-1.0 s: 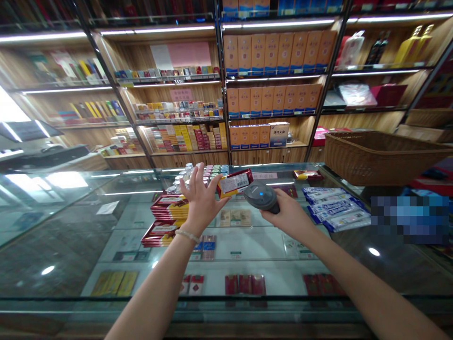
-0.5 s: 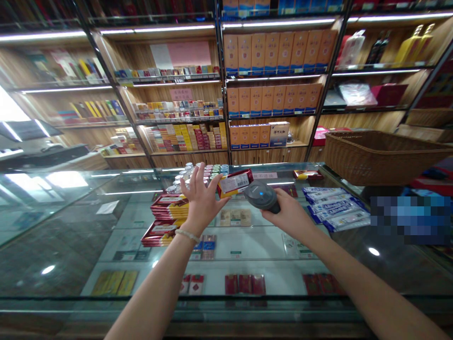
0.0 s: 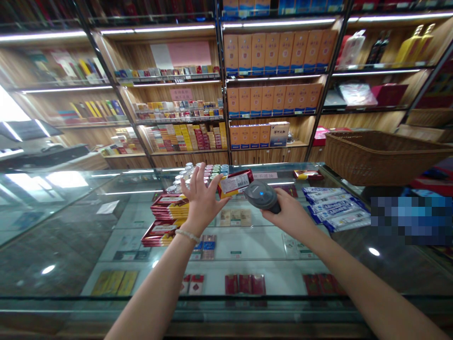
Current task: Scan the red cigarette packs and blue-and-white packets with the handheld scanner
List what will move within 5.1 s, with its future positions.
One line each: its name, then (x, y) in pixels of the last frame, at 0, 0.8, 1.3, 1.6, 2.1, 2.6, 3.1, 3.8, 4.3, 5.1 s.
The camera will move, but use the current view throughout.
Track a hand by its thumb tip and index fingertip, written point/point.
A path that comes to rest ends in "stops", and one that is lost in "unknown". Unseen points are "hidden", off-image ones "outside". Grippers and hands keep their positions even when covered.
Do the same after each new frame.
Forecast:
dark gray handheld barcode scanner: (264, 198) (265, 198) (265, 198) (266, 197) (278, 187) (278, 194) (278, 200) stops
red and yellow flat pack: (236, 182) (236, 183) (236, 183) (235, 183) (237, 183) (238, 183) (239, 185) (239, 186) (250, 197) (251, 199)
left hand: (227, 197)/(221, 178) (227, 197)/(222, 178) (227, 197)/(221, 178) (227, 197)/(221, 178) (228, 196)/(221, 178) (229, 195)/(223, 178) (231, 197)/(224, 179) (231, 199)/(225, 180) (241, 208)/(238, 187) (242, 211)/(239, 184)
right hand: (263, 211)/(260, 203) (264, 212)/(261, 204) (264, 212)/(263, 205) (265, 211)/(263, 202) (278, 201)/(281, 189) (278, 205)/(282, 195) (276, 211)/(281, 202) (273, 207)/(284, 192) (265, 208)/(266, 183) (264, 211)/(264, 189)

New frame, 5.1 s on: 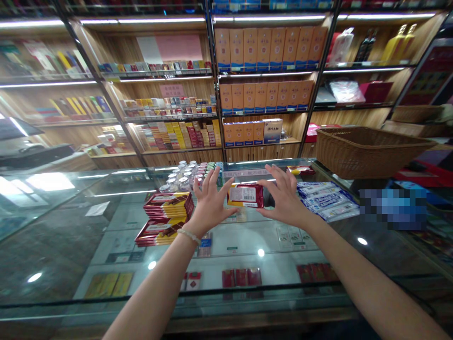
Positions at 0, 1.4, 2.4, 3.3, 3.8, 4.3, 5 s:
red and yellow flat pack: (245, 195) (250, 202) (251, 193) (248, 195) (245, 192) (225, 195) (169, 218)
left hand: (236, 208)/(233, 181) (251, 216)/(247, 188) (236, 208)/(227, 175) (232, 206)/(230, 184) (228, 203)/(230, 179) (205, 208)/(206, 181) (146, 234)/(146, 206)
right hand: (258, 207)/(258, 185) (247, 215)/(246, 191) (262, 200)/(265, 183) (262, 202)/(263, 185) (258, 202)/(262, 183) (238, 206)/(243, 184) (182, 231)/(189, 204)

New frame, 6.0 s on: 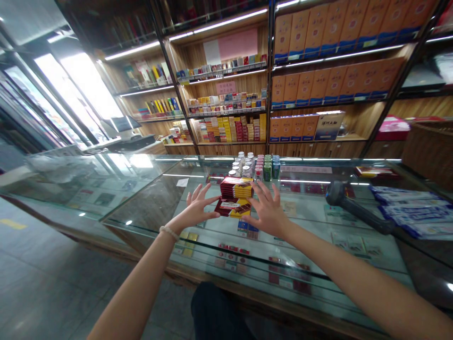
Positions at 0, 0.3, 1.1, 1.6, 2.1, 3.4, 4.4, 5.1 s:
left hand: (218, 214)/(219, 198) (219, 211)/(218, 199) (220, 208)/(217, 199) (231, 198)/(225, 177) (268, 189)/(263, 168) (304, 191)/(301, 170) (310, 183)/(306, 165) (362, 160)/(354, 141)
right hand: (242, 215)/(248, 201) (242, 214)/(248, 204) (241, 213)/(246, 204) (254, 205)/(251, 183) (286, 195)/(284, 174) (332, 192)/(334, 174) (362, 181)/(361, 165) (407, 170)/(408, 154)

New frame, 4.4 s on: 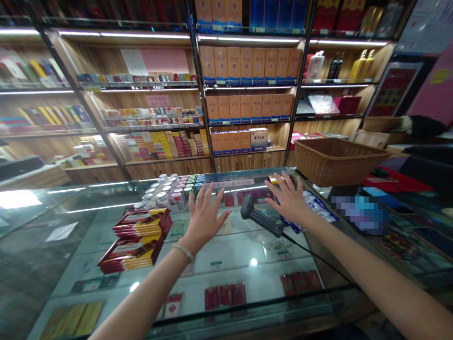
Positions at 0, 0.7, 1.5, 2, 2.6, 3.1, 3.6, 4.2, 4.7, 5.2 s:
red and yellow flat pack: (277, 178) (277, 178) (277, 178) (280, 177) (279, 177) (276, 167) (257, 165) (234, 179) (231, 194) (232, 200)
left hand: (227, 208)/(223, 190) (265, 179)/(258, 163) (275, 183)/(271, 165) (275, 186)/(268, 172) (275, 186)/(268, 177) (267, 176)/(264, 163) (244, 174)/(244, 157) (220, 190)/(219, 169) (217, 206)/(215, 185) (219, 213)/(215, 190)
right hand: (267, 198)/(266, 183) (296, 182)/(295, 169) (291, 185)/(285, 172) (290, 185)/(285, 175) (290, 184)/(287, 176) (287, 174)/(285, 161) (269, 173)/(270, 157) (249, 186)/(249, 168) (246, 202)/(247, 183) (246, 209)/(246, 188)

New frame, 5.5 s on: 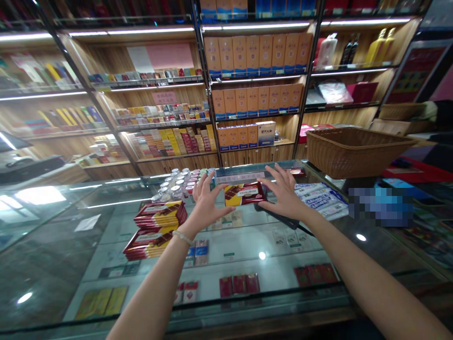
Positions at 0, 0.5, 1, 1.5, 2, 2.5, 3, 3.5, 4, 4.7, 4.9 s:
dark gray handheld barcode scanner: (279, 217) (279, 217) (279, 217) (279, 217) (279, 217) (279, 217) (264, 201) (264, 200) (265, 202) (252, 208) (250, 210)
red and yellow flat pack: (244, 194) (246, 195) (244, 191) (244, 196) (237, 191) (236, 192) (237, 193) (237, 193) (236, 192) (227, 184) (226, 185)
left hand: (233, 207)/(227, 187) (235, 208)/(229, 191) (233, 202)/(230, 198) (230, 197)/(226, 203) (223, 192)/(222, 199) (223, 193)/(221, 199) (223, 194)/(221, 201) (225, 194)/(222, 201) (224, 193)/(222, 199) (213, 188)/(211, 195) (214, 188)/(212, 195)
right hand: (258, 201)/(257, 182) (261, 192)/(262, 191) (261, 191)/(261, 190) (259, 191)/(259, 193) (254, 207)/(263, 180) (257, 214)/(269, 189) (265, 214)/(270, 199) (266, 212)/(270, 202) (268, 211)/(272, 202) (256, 226)/(252, 211) (255, 228)/(250, 212)

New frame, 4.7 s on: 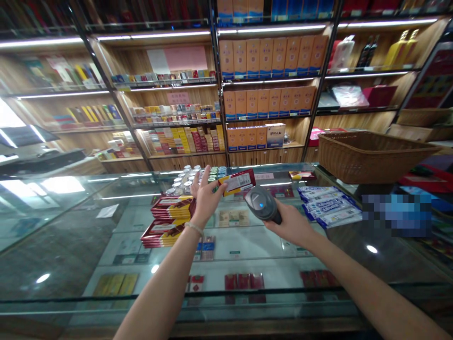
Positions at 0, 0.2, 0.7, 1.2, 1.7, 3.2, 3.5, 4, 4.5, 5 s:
red and yellow flat pack: (237, 181) (237, 183) (238, 183) (237, 183) (237, 183) (239, 184) (241, 184) (246, 188) (249, 190) (251, 194)
left hand: (224, 184)/(222, 191) (225, 185)/(223, 191) (225, 185)/(224, 191) (225, 185)/(222, 194) (225, 184)/(223, 192) (227, 185)/(225, 191) (227, 185)/(225, 192) (232, 186)/(229, 194) (235, 189)/(231, 186) (243, 206)/(245, 182)
right hand: (265, 223)/(262, 209) (264, 225)/(260, 210) (264, 223)/(262, 215) (266, 223)/(262, 209) (267, 220)/(266, 210) (272, 216)/(274, 202) (268, 217)/(272, 191) (256, 197)/(256, 173) (260, 199)/(261, 180) (261, 202)/(259, 183)

